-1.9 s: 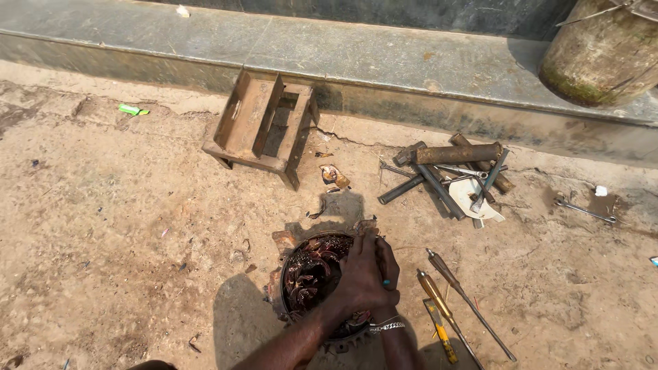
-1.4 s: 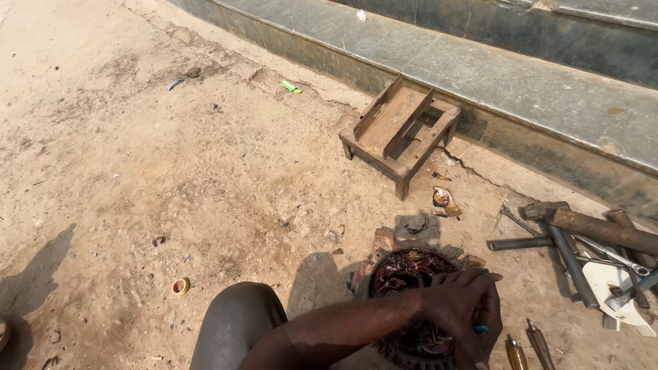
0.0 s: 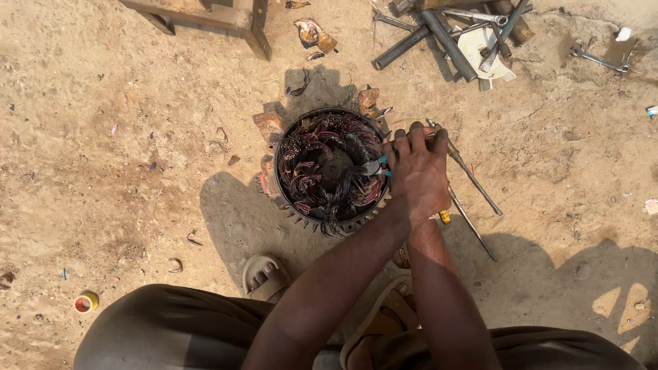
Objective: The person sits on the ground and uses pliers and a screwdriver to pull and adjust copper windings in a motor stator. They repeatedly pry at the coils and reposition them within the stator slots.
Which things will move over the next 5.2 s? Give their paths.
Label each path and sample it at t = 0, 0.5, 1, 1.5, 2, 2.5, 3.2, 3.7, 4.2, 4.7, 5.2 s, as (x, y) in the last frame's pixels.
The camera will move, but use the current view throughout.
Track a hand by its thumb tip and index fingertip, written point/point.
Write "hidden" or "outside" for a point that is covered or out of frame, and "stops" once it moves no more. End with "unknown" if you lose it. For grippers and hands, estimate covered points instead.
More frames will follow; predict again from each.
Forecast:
teal-handled pliers: (382, 166) (428, 169) (406, 149) (464, 152) (443, 133) (422, 141) (411, 170) (409, 179) (399, 169) (417, 164) (399, 149)
left hand: (439, 189)/(444, 120) (434, 196)/(427, 104) (417, 164)/(400, 122) (368, 154)/(368, 152) (346, 170)/(355, 158) (363, 169)/(375, 161) (407, 120)/(397, 99) (421, 132)/(421, 114) (403, 119)/(401, 114) (425, 190)/(402, 111) (418, 161)/(407, 122)
right hand: (407, 148)/(409, 125) (408, 135)/(409, 131) (396, 117)/(390, 136) (461, 106)/(484, 112) (430, 120)/(438, 121) (414, 138)/(408, 104) (412, 163)/(420, 166) (403, 171)/(401, 175) (404, 171)/(404, 169) (395, 148)/(426, 115) (385, 136)/(389, 126)

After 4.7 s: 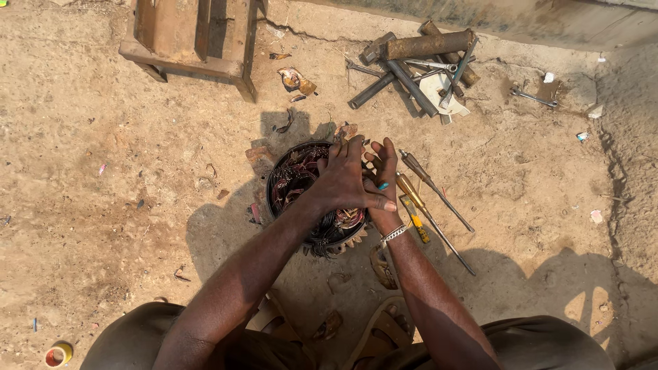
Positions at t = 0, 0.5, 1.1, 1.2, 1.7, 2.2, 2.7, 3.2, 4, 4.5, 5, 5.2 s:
teal-handled pliers: (378, 185) (362, 174) (391, 170) (399, 169) (428, 165) (409, 159) (388, 164) (386, 157) (366, 175) (375, 194) (365, 196) (362, 195)
left hand: (387, 205)/(360, 142) (378, 181)/(365, 150) (371, 172)/(354, 153) (372, 170)/(356, 155) (331, 198)/(330, 191) (323, 193)/(320, 187) (300, 232)/(313, 232) (339, 188)/(338, 185) (341, 175)/(341, 173) (369, 154)/(374, 134) (361, 144)/(366, 136) (360, 141)/(365, 134)
right hand: (358, 173)/(380, 143) (349, 164)/(352, 156) (338, 158)/(337, 160) (338, 154)/(343, 164) (429, 124)/(424, 126) (403, 130)/(396, 130) (390, 135)/(399, 151) (390, 161)/(399, 117) (362, 187)/(375, 152) (365, 188)/(395, 142) (365, 195)/(393, 158) (366, 193)/(394, 158)

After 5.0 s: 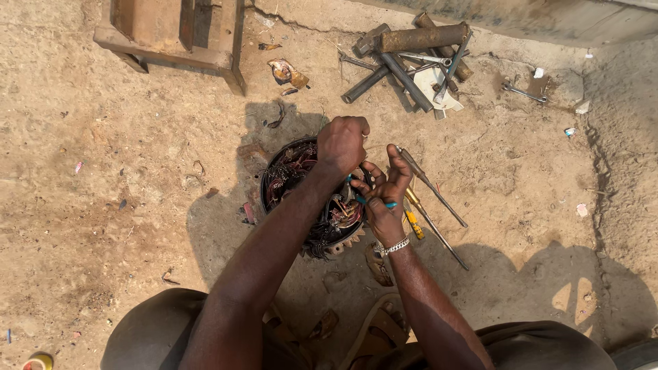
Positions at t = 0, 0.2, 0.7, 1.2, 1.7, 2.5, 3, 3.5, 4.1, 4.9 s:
teal-handled pliers: (363, 195) (360, 194) (361, 198) (365, 192) (369, 187) (355, 189) (375, 172) (411, 155) (395, 150) (362, 171)
left hand: (358, 141)/(363, 133) (357, 138)/(363, 131) (366, 144)/(368, 138) (379, 199)/(356, 142) (375, 195)/(351, 139) (374, 208)/(348, 131) (385, 179)/(376, 148) (332, 192)/(335, 186) (315, 194)/(316, 186) (358, 160)/(359, 137)
right hand: (363, 194)/(393, 156) (365, 193)/(394, 157) (361, 197)/(379, 161) (348, 173)/(360, 148) (342, 171)/(346, 151) (336, 170)/(333, 160) (352, 156)/(346, 161) (426, 117)/(414, 128) (392, 139)/(402, 145) (363, 168)/(369, 157)

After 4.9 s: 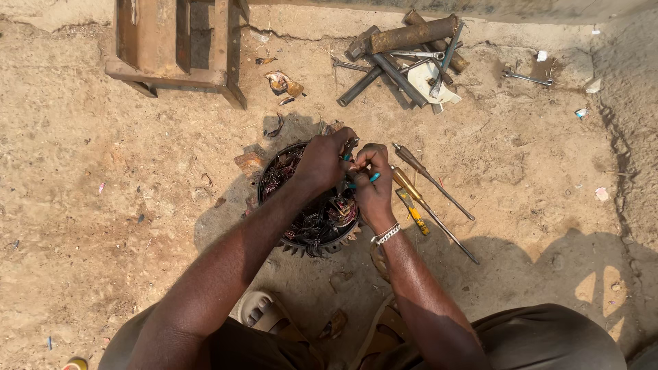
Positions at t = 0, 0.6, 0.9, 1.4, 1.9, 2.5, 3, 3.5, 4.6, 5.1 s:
teal-handled pliers: (355, 175) (344, 193) (338, 194) (361, 188) (394, 176) (444, 157) (438, 156) (399, 200) (385, 212) (385, 212)
long screwdriver with amber handle: (428, 209) (428, 209) (428, 209) (428, 209) (428, 209) (428, 209) (428, 209) (428, 209) (484, 155) (487, 185)
motor stator with copper windings: (308, 198) (308, 198) (308, 198) (308, 198) (308, 198) (308, 198) (308, 198) (308, 198) (308, 198) (324, 190)
left hand: (352, 165)/(351, 142) (352, 149)/(348, 144) (345, 153)/(344, 151) (373, 205)/(348, 147) (376, 182)/(359, 156) (332, 209)/(331, 198) (335, 230)/(331, 222) (340, 208)/(335, 203) (310, 290)/(321, 261) (296, 182)/(292, 149)
right hand: (357, 172)/(360, 161) (354, 196)/(352, 183) (352, 199)/(345, 189) (351, 165)/(365, 143) (342, 172)/(340, 165) (435, 131)/(450, 136) (421, 130)/(433, 134) (383, 193)/(398, 188) (487, 128)/(494, 137) (520, 148)/(508, 172)

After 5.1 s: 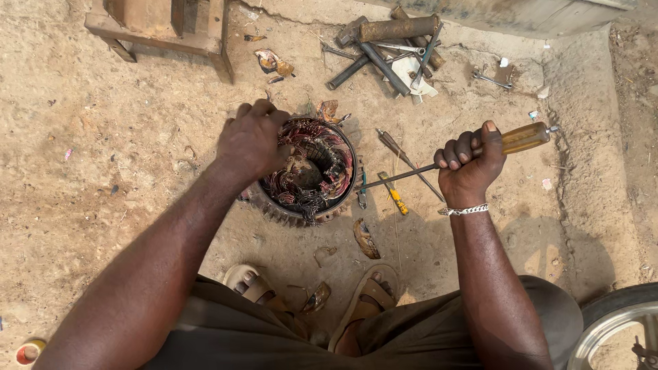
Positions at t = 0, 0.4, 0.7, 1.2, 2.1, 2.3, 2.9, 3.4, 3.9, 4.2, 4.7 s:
long screwdriver with amber handle: (463, 157) (459, 156) (458, 162) (457, 182) (454, 183) (448, 163) (472, 141) (456, 164) (428, 216) (417, 231) (417, 223)
left hand: (286, 154)/(281, 122) (244, 161)/(235, 135) (248, 157)/(224, 131) (257, 164)/(233, 136) (261, 169)/(253, 152) (256, 166)/(251, 150) (256, 169)/(241, 138) (261, 168)/(241, 135) (258, 163)/(241, 147) (258, 161)/(238, 149) (267, 159)/(234, 146)
right hand: (492, 124)/(479, 146) (489, 123)/(473, 144) (492, 137)/(475, 157) (500, 158)/(481, 177) (501, 165)/(487, 180) (475, 135)/(467, 148) (508, 109)/(502, 121) (495, 142)/(486, 153) (477, 214)/(463, 222) (455, 239)/(443, 237) (451, 215)/(433, 217)

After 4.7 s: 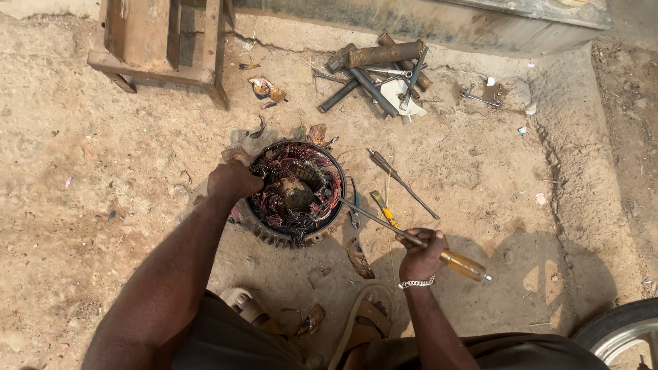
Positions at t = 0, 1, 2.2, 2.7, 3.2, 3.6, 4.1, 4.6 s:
long screwdriver with amber handle: (413, 239) (397, 228) (398, 173) (367, 193) (408, 176) (354, 193) (386, 168) (299, 165)
motor stator with copper windings: (294, 191) (300, 194) (304, 206) (301, 207) (303, 208) (303, 211) stops
left hand: (266, 181)/(236, 170) (252, 183)/(244, 165) (243, 161)/(239, 155) stops
right hand: (444, 230)/(428, 232) (429, 225)/(415, 222) (398, 162)/(394, 180) (360, 191)/(357, 198) (460, 154)/(442, 169) (382, 186)/(368, 194) (410, 141)/(401, 161) (283, 146)/(300, 167)

